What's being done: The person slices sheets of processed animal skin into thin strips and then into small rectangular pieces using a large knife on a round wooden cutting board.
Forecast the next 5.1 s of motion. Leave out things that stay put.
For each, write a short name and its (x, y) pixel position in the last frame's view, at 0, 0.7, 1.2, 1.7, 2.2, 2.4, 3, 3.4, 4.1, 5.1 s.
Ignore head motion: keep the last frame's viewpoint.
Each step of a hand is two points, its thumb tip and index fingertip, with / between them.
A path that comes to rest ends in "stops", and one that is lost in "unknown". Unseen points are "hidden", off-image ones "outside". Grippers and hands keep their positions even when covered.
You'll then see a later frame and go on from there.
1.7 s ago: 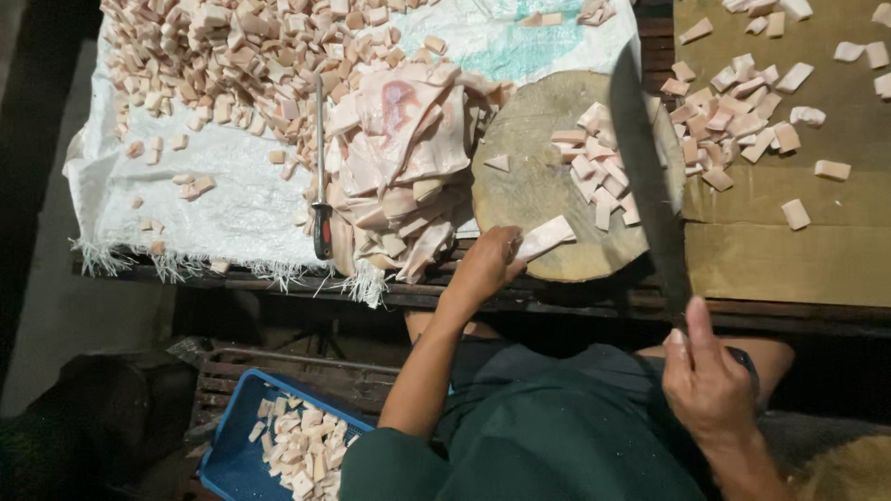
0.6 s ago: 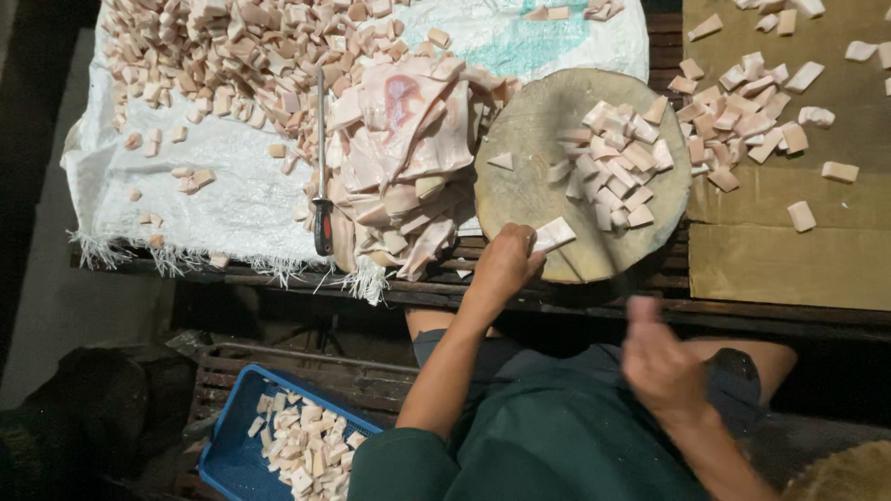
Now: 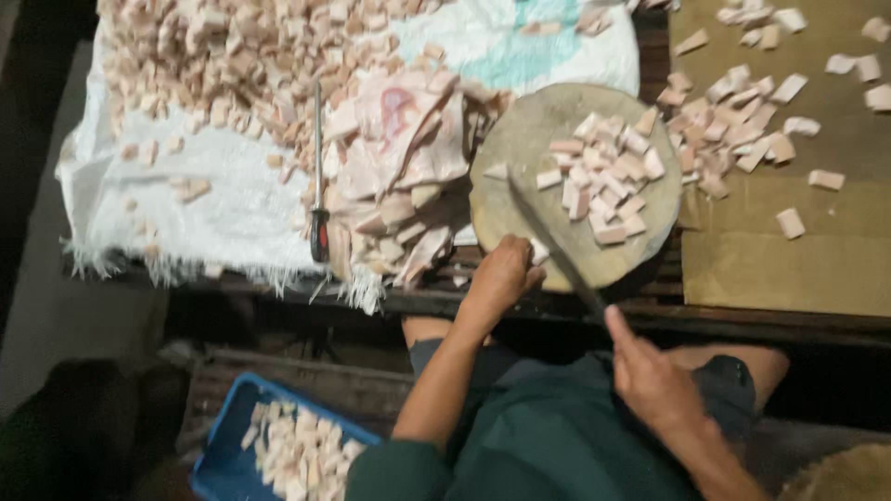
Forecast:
large knife: (568, 267) (654, 172) (654, 204) (567, 238) (662, 196) (688, 229) (691, 250) (636, 248) (634, 260) (708, 209)
heap of cut skin pieces: (607, 173) (657, 121) (721, 123) stops
triangular skin scrap: (496, 171) (496, 171) (496, 171) (496, 171) (616, 112) (631, 129) stops
skin sheet with purple-red patch: (395, 117) (395, 117) (395, 117) (394, 107) (389, 88) (413, 69) (563, 222) (554, 212) (518, 197) (511, 199)
ragged skin offcut: hidden hidden hidden hidden hidden hidden hidden hidden (641, 233) (616, 228)
left hand: (541, 273)/(527, 258) (483, 210)/(463, 174) (411, 156)/(383, 126) (398, 148)/(381, 138) (429, 115)/(408, 106) (428, 67)/(412, 57) (522, 235)/(533, 220) (568, 254)/(568, 238) (508, 219)/(499, 200) (611, 250)/(592, 216)
right hand: (620, 359)/(614, 313) (687, 247)/(687, 206) (661, 278)/(679, 244) (621, 306)/(612, 264) (679, 265)/(692, 229) (688, 297)/(708, 260) (692, 329)/(713, 294) (660, 348)/(673, 309) (666, 359)/(675, 317) (714, 339)/(728, 343)

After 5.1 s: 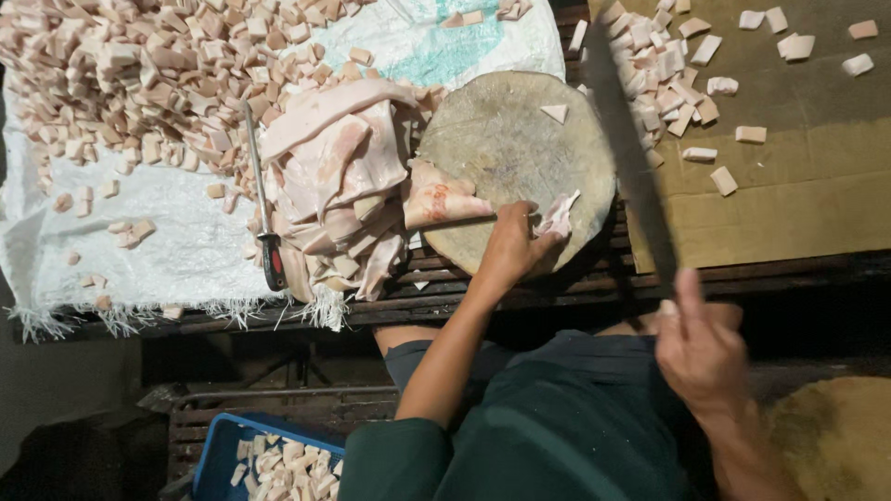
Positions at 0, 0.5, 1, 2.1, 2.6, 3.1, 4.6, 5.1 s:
large knife: (638, 188) (628, 220) (598, 229) (588, 261) (641, 201) (610, 224) (530, 260) (706, 167)
skin sheet with purple-red patch: (443, 199) (443, 199) (443, 199) (459, 211) (475, 202) (510, 213) (513, 248) (501, 233)
ragged skin offcut: (557, 217) (555, 228) (552, 232) (545, 239) hidden hidden hidden hidden
left hand: (556, 239)/(533, 208) (542, 248)/(548, 235) (532, 254)/(543, 242) (469, 225)/(445, 204) (484, 214)/(470, 201) (497, 224)/(475, 198) (486, 259)/(470, 242) (479, 256)/(461, 240)
right hand: (660, 312)/(673, 314) (672, 326)/(682, 286) (659, 335)/(657, 288) (645, 367)/(652, 326) (666, 278)/(678, 240) (633, 313)/(647, 271) (589, 342)/(578, 300) (647, 315)/(657, 301)

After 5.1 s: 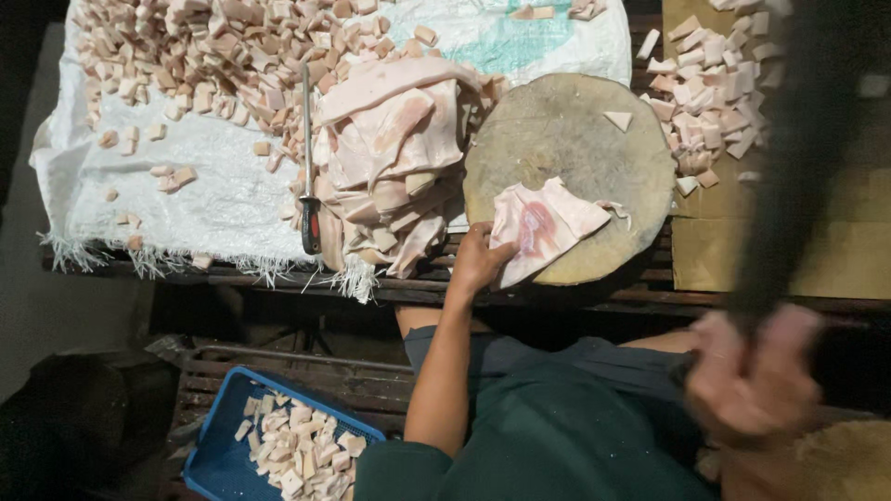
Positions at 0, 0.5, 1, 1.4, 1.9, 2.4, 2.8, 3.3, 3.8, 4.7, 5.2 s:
large knife: (787, 181) (584, 257) (646, 222) (601, 260) (621, 201) (600, 244) (642, 220) (645, 213) (575, 244) (685, 201) (659, 230)
skin sheet with purple-red patch: (543, 227) (549, 235) (548, 231) (497, 228) (477, 211) (485, 232) (485, 232) (485, 232) (510, 239) (476, 183) (476, 183)
pink-streaked skin strip: hidden hidden hidden hidden hidden hidden (561, 251) (594, 202) (599, 203) (587, 217) (576, 230)
tapered pale skin strip: hidden hidden hidden hidden hidden (600, 223) (663, 196) (659, 177) stops
left hand: (516, 247)/(498, 230) (518, 247)/(503, 229) (517, 240)/(505, 236) (488, 226)/(463, 209) (508, 234)/(495, 220) (558, 227)/(531, 196) (550, 262)/(542, 237) (591, 206)/(573, 176) (514, 238)/(487, 216) (555, 233)/(561, 218) (561, 246)/(553, 228)
right hand: (697, 323)/(712, 310) (629, 341)/(625, 298) (648, 339)/(666, 329) (643, 352)/(650, 312) (675, 306)/(687, 273) (659, 330)/(649, 292) (668, 303)/(677, 259) (661, 305)/(677, 265) (613, 333)/(610, 290) (703, 320)/(720, 300) (683, 337)/(701, 301)

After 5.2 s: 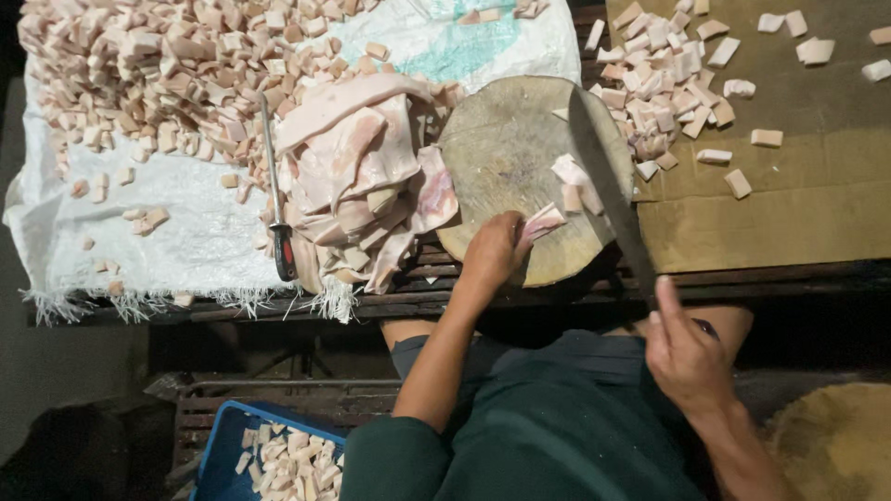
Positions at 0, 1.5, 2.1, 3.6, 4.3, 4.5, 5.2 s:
large knife: (618, 216) (595, 238) (697, 221) (594, 233) (603, 217) (553, 252) (574, 240)
pink-streaked skin strip: (542, 223) (523, 239) hidden hidden hidden hidden hidden
tapered pale skin strip: (574, 174) (574, 174) (587, 184) (530, 237) (526, 241) (523, 244) (529, 239)
left hand: (528, 240)/(519, 222) (505, 219)/(503, 197) (576, 189)/(568, 169) (512, 247)/(511, 239) (511, 245)/(509, 238) (513, 242)/(506, 239) (452, 221)/(420, 198)
right hand: (652, 320)/(664, 283) (644, 330)/(648, 284) (696, 322)/(719, 284) (636, 313)/(639, 269) (639, 329)/(652, 292) (609, 342)/(600, 297) (620, 342)/(628, 298)

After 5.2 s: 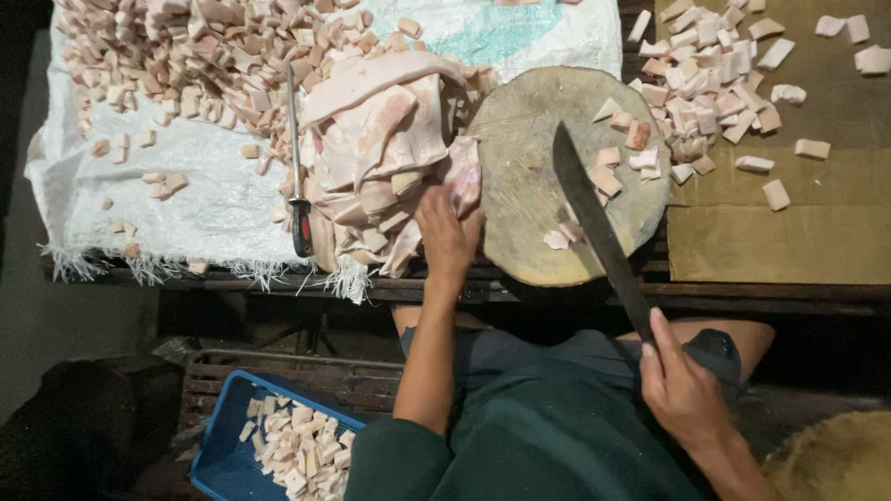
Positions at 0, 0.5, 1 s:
large knife: (604, 244) (687, 187) (675, 222)
skin sheet with purple-red patch: (465, 175) (458, 157) (581, 209)
small bunch of cut skin pieces: (621, 163) (701, 137) (701, 152)
left hand: (479, 214)/(449, 188) (461, 172)/(458, 157) (550, 249)/(566, 230)
right hand: (643, 353)/(656, 308) (698, 269)/(722, 235) (680, 305)/(700, 269)

